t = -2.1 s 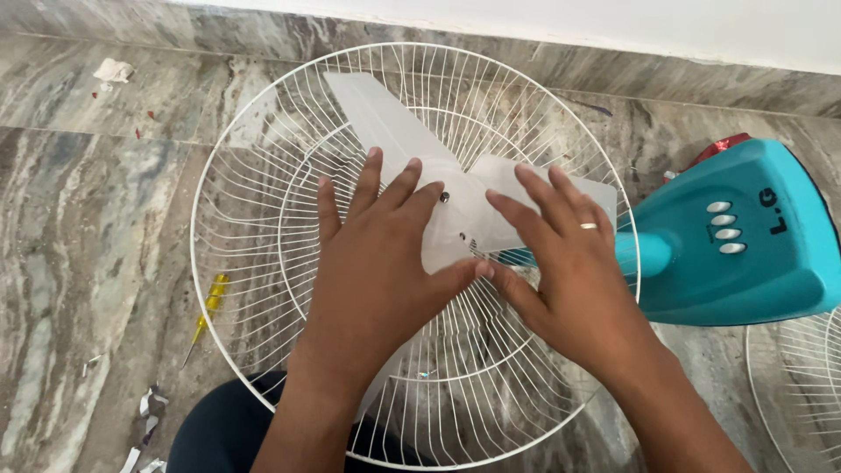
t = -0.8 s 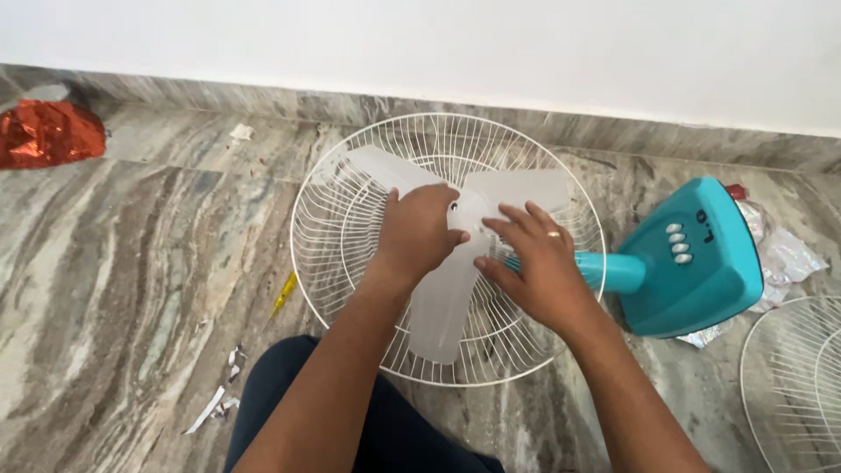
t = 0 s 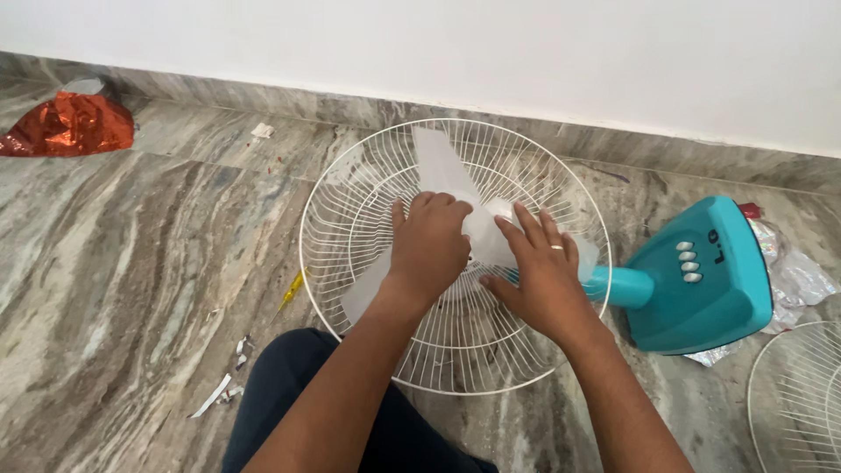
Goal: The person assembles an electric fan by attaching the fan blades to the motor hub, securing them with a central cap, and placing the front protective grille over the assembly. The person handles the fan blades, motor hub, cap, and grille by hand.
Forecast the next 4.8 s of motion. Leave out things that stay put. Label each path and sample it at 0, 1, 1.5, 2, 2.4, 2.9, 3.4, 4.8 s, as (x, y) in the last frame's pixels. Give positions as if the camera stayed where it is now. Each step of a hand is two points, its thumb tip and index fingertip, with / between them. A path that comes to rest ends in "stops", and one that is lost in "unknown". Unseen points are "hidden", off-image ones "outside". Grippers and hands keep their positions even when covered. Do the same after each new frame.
translucent white three-blade fan propeller: (463, 226) (466, 224) (459, 215) (459, 219) (457, 216) stops
left hand: (463, 240)/(467, 210) (460, 252)/(471, 212) (442, 247)/(436, 183) (435, 239)/(414, 181) (456, 287)/(420, 234) (379, 259)/(393, 241) (455, 274)/(445, 248) (411, 240)/(412, 232)
right hand: (482, 283)/(499, 216) (477, 268)/(494, 222) (472, 267)/(495, 214) (497, 252)/(498, 225) (467, 269)/(464, 253) (499, 250)/(510, 218) (478, 260)/(475, 254) (490, 241)/(496, 221)

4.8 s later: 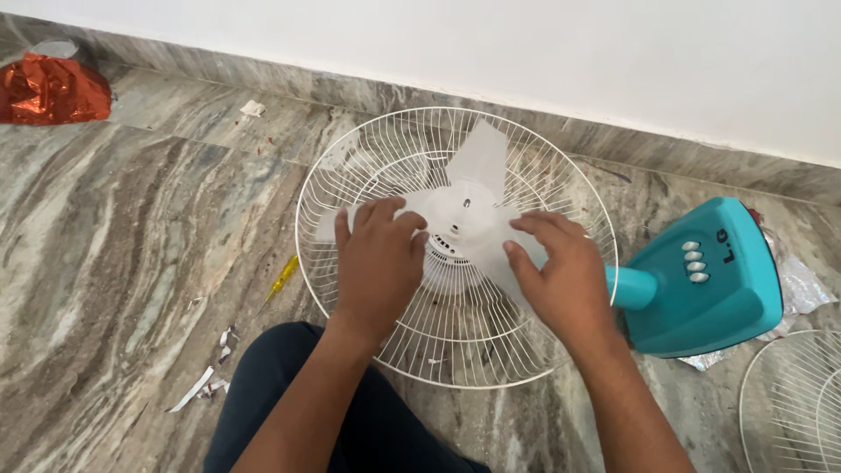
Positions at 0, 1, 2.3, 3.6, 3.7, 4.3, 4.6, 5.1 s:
left hand: (420, 238)/(421, 228) (418, 231)/(428, 216) (463, 241)/(451, 223) (438, 219)/(457, 205) (447, 220)/(455, 204) (468, 238)/(459, 203) (466, 235)/(460, 212) (451, 218)/(443, 215)
right hand: (508, 243)/(514, 222) (501, 255)/(505, 238) (473, 270)/(470, 254) (464, 290)/(487, 255) (459, 286)/(477, 256) (480, 273)/(500, 227) (501, 268)/(519, 231) (497, 262)/(502, 248)

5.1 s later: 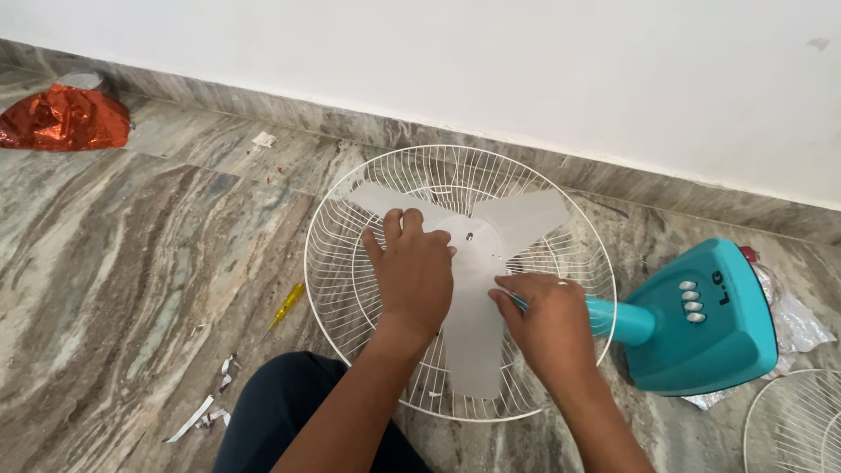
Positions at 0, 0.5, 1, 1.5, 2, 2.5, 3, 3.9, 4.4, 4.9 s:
left hand: (450, 251)/(442, 248) (482, 270)/(445, 231) (459, 277)/(451, 225) (442, 258)/(439, 242) (456, 273)/(428, 240) (478, 279)/(433, 225) (476, 279)/(439, 227) (430, 254)/(421, 231) (458, 283)/(435, 255) (456, 287)/(435, 252)
right hand: (493, 294)/(499, 280) (475, 304)/(486, 276) (484, 312)/(485, 269) (480, 312)/(498, 265) (462, 309)/(481, 261) (457, 312)/(486, 249) (462, 314)/(498, 245) (454, 314)/(478, 260) (463, 306)/(494, 244) (467, 310)/(491, 265)

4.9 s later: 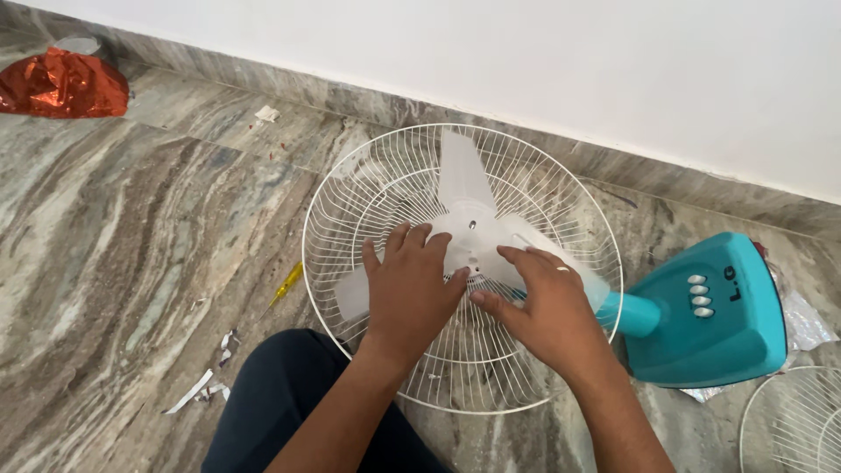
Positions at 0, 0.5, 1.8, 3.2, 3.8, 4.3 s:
translucent white three-blade fan propeller: (472, 231) (473, 231) (480, 231) (584, 252) stops
left hand: (465, 274)/(444, 237) (461, 278)/(460, 247) (502, 290)/(483, 248) outside outside outside
right hand: (475, 298)/(502, 253) (479, 300)/(505, 244) (515, 301)/(546, 240) outside outside outside

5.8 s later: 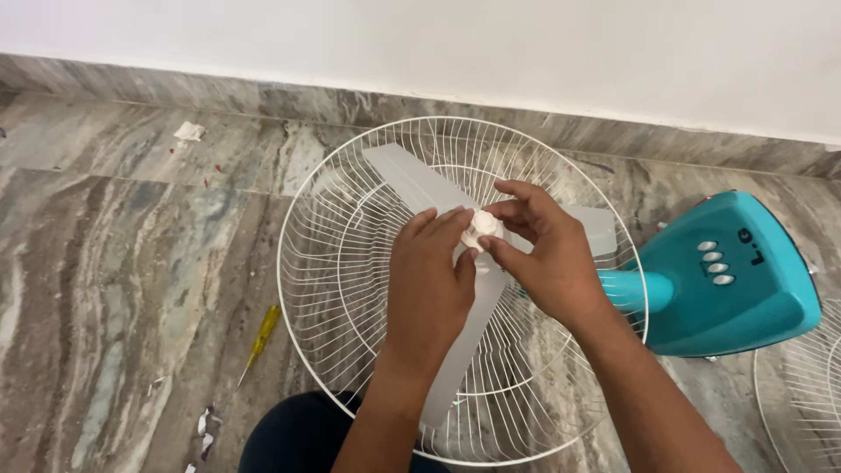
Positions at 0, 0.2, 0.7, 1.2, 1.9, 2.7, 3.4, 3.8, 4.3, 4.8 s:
left hand: (471, 251)/(471, 213) (471, 257)/(470, 212) (483, 269)/(464, 214) (482, 269)/(462, 220) (479, 271)/(465, 217) (481, 270)/(465, 217) (479, 269)/(461, 216) (485, 270)/(463, 220) (481, 269)/(465, 215) (476, 268)/(464, 222)
right hand: (485, 242)/(494, 187) (487, 244)/(491, 194) (484, 248)/(491, 219) (485, 241)/(486, 201) (478, 251)/(492, 228) (478, 246)/(476, 217) (470, 249)/(504, 239) (484, 240)/(486, 218) (481, 239)/(491, 224) (470, 243)/(490, 228)

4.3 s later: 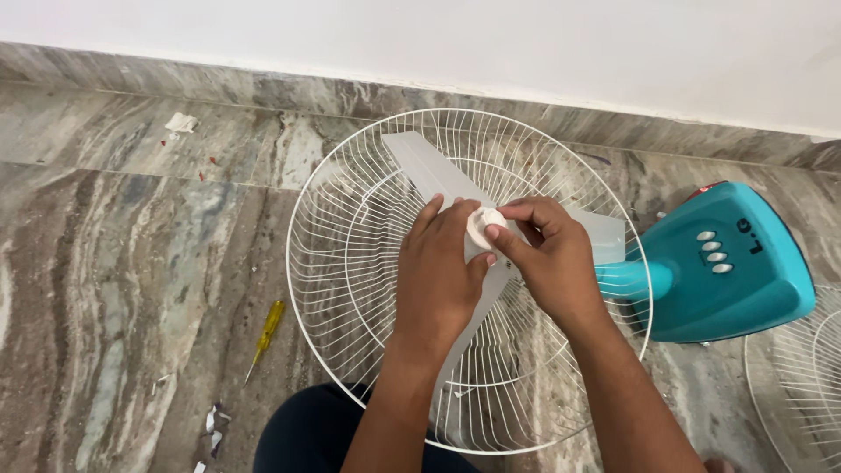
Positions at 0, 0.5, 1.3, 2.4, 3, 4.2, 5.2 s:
right hand: (491, 232)/(499, 217) (480, 235)/(498, 221) (487, 238)/(487, 208) (488, 246)/(482, 210) (487, 240)/(492, 206) (493, 235)/(493, 206) (484, 238)/(482, 210)

